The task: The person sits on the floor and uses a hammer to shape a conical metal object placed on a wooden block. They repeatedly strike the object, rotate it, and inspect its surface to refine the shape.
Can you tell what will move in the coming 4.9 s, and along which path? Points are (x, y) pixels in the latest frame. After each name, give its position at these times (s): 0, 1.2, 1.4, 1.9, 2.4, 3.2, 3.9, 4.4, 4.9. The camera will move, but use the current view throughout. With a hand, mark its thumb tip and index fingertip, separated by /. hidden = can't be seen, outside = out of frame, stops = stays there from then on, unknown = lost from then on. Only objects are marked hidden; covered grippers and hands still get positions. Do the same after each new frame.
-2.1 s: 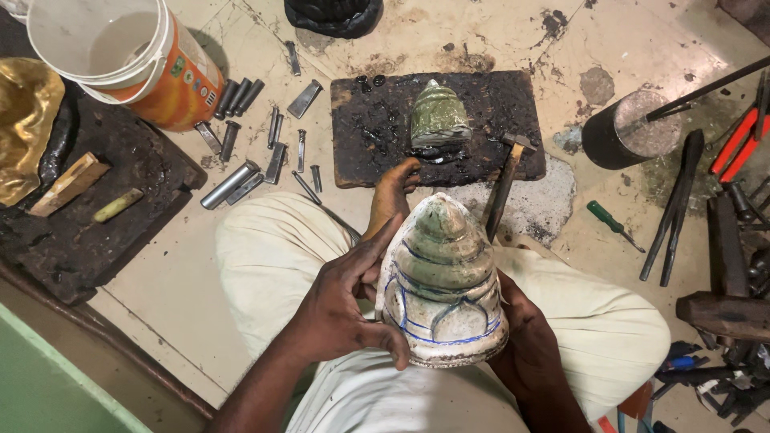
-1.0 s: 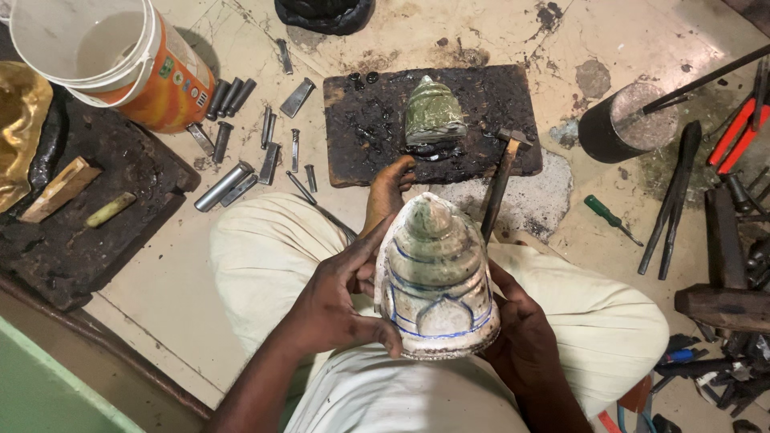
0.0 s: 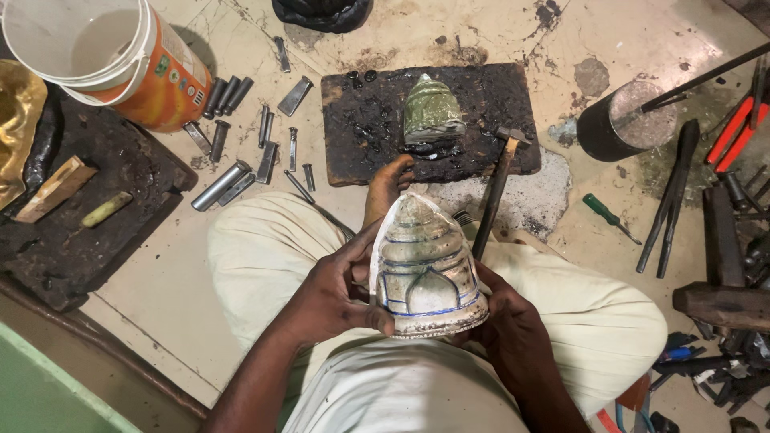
silver conical metal crown: (426, 268) (425, 271) (425, 271) (425, 262) (425, 261) (508, 255) (521, 258) (517, 169) (438, 121)
dark wooden block with green conical form: (430, 124) (430, 124) (430, 124) (430, 124) (430, 124) (430, 124) (435, 129) (442, 111) (443, 112)
left hand: (396, 331)/(386, 220) (395, 337)/(387, 217) (392, 336)/(383, 218) (396, 315)/(386, 216) (397, 312)/(385, 217) (469, 285)/(498, 226) (397, 86)/(387, 74) (391, 71)/(395, 59) (438, 77)/(398, 55)
right hand: (505, 296)/(482, 313) (492, 298)/(464, 281) (492, 298)/(465, 269) (486, 292)/(469, 267) (486, 291)/(467, 270) (481, 307)/(562, 221) (501, 258)/(549, 221) (493, 191)/(552, 144) (409, 160)/(473, 92)

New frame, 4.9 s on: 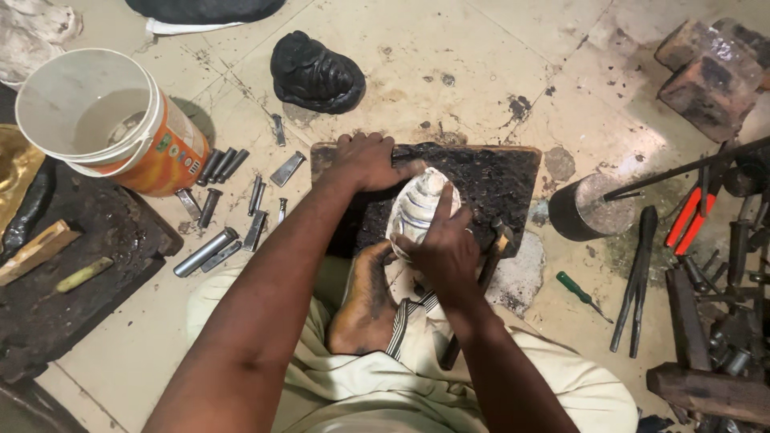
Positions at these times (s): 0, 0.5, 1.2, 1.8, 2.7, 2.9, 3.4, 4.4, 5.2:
silver conical metal crown: (421, 210) (418, 201) (423, 206) (439, 216) (430, 208) (432, 207) (427, 208) (437, 215) (430, 206)
small hammer with dark wooden handle: (486, 272) (486, 272) (486, 272) (524, 305) (474, 319) (465, 320) (505, 310) (511, 295) (520, 356)
left hand: (421, 170)/(386, 146) (414, 211)/(383, 145) (427, 193)/(385, 141) (459, 206)/(411, 143) (451, 201)/(404, 137) (451, 204)/(404, 136) (448, 207)/(402, 138) (451, 217)/(404, 144) (448, 213)/(405, 144)
right hand: (394, 243)/(452, 189) (395, 225)/(449, 174) (456, 243)/(492, 209) (500, 308)/(505, 288) (461, 343)/(476, 306) (455, 338)/(462, 302) (492, 316)/(510, 288) (485, 284)/(490, 261) (415, 237)/(457, 180)

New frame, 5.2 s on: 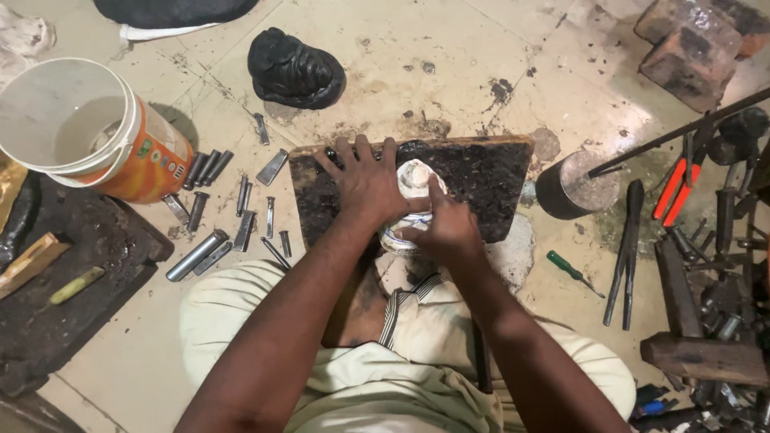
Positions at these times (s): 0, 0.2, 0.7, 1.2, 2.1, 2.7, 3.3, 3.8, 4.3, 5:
silver conical metal crown: (414, 202) (414, 203) (413, 206) (408, 191) (396, 191) (399, 187) stops
small hammer with dark wooden handle: (480, 349) (480, 349) (480, 349) (480, 349) (491, 296) (490, 312) (502, 313) (503, 310) (509, 260) (520, 244)
dark wooden block with green conical form: (411, 195) (412, 193) (412, 191) (401, 186) (395, 199) (393, 199) (390, 196) stops
left hand: (432, 208)/(385, 142) (434, 208)/(384, 140) (431, 206)/(383, 137) (407, 154)/(371, 130) (411, 153)/(399, 130) (410, 194)/(409, 169) (420, 208)/(426, 181) (409, 222)/(425, 179) (400, 225)/(424, 194) (404, 227)/(425, 186)
right hand: (400, 234)/(440, 175) (400, 235)/(439, 174) (396, 235)/(451, 182) (471, 287)/(485, 269) (457, 288)/(467, 273) (455, 287)/(463, 277) (447, 290)/(450, 278) (440, 306)/(450, 283) (460, 287)/(472, 260) (477, 259)/(469, 261)

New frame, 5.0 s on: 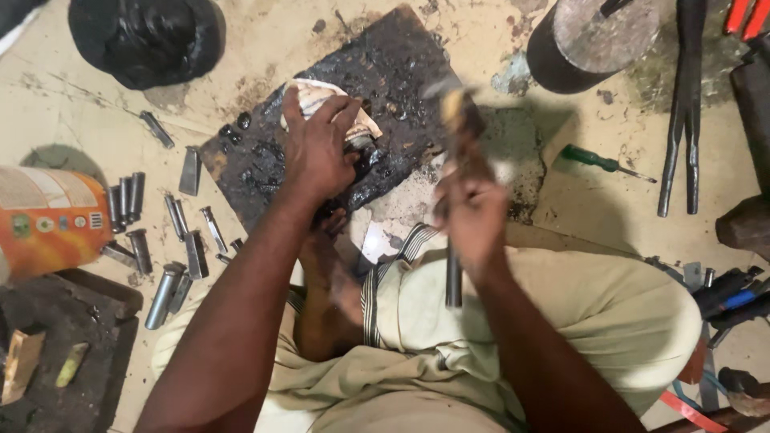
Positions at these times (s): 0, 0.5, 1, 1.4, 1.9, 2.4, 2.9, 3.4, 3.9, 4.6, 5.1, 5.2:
silver conical metal crown: (327, 112) (325, 105) (327, 109) (321, 110) (317, 108) (322, 116) (321, 122) (312, 120) (299, 119) (300, 124) (304, 121) (302, 116)
small hammer with dark wooden handle: (456, 180) (426, 178) (428, 193) (433, 186) (416, 199) (420, 204) (432, 210) (420, 222) (349, 283) stops
left hand: (353, 162)/(358, 99) (351, 161)/(359, 103) (346, 162)/(352, 105) (346, 162)/(353, 102) (340, 161)/(348, 96) (341, 171)/(344, 102) (317, 188)/(320, 113) (312, 174)/(320, 126) (313, 170)/(319, 125) (279, 145)/(268, 111) (283, 145)/(253, 105) (283, 144)/(243, 103)
right hand: (449, 174)/(442, 180) (423, 194)/(422, 153) (413, 195)/(416, 168) (420, 172)/(423, 145) (405, 183)/(409, 159) (405, 183)/(403, 177) (418, 190)/(419, 168) (420, 181)/(432, 159) (349, 151)/(340, 89) (350, 149)/(339, 104) (356, 135)/(338, 99) (362, 128)/(344, 99)

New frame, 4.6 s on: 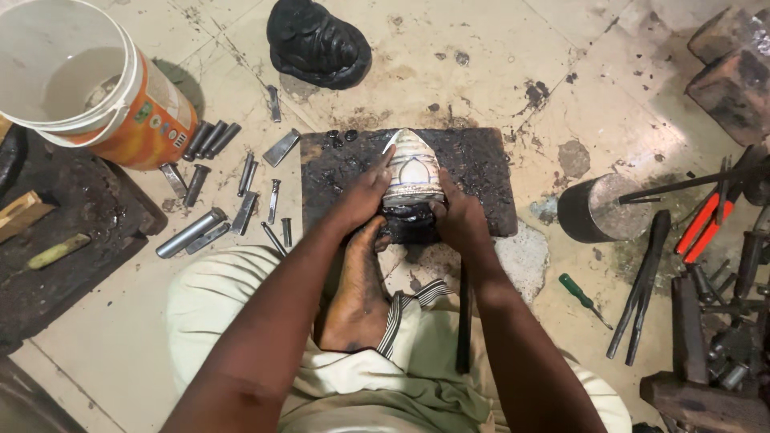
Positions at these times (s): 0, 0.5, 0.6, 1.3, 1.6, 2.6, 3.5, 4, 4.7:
silver conical metal crown: (411, 168) (416, 168) (415, 164) (418, 162) (418, 162) (425, 156) stops
left hand: (390, 173)/(392, 147) (392, 175)/(387, 137) (391, 174)/(381, 132) (372, 171)/(374, 147) (361, 168)/(365, 147) (418, 162)/(397, 127) (430, 172)/(387, 132) (430, 174)/(390, 138) (429, 172)/(392, 144)
right hand: (434, 205)/(444, 172) (447, 198)/(445, 168) (450, 195)/(447, 170) (469, 184)/(468, 172) (465, 179)/(464, 166) (460, 187)/(451, 175) (485, 215)/(488, 200) (445, 193)/(452, 167) (452, 194)/(454, 169)

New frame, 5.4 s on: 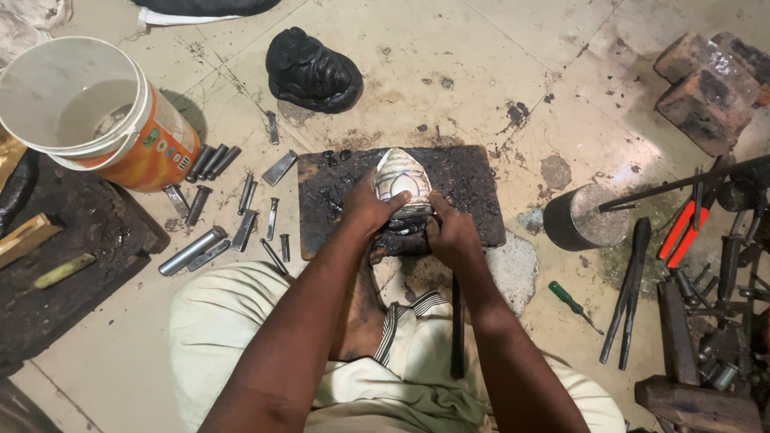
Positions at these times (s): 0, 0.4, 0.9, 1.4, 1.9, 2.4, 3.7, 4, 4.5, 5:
silver conical metal crown: (402, 183) (403, 185) (413, 189) (431, 310) (444, 368) (449, 374) (442, 355) stops
left hand: (411, 198)/(372, 168) (409, 202)/(373, 171) (401, 196)/(374, 173) (394, 262)/(411, 274) (387, 293)/(397, 257) (393, 298)/(399, 255) (388, 293)/(432, 321) (389, 293)/(430, 319) (391, 294)/(433, 319) (396, 300)/(424, 316)
right hand: (433, 216)/(432, 196) (427, 215)/(433, 201) (450, 233)/(450, 216) (499, 359)/(505, 328) (534, 336)/(471, 321) (532, 341)/(469, 329) (516, 332)/(464, 322) (514, 331)/(465, 318) (516, 335)/(463, 321) (514, 335)/(472, 323)

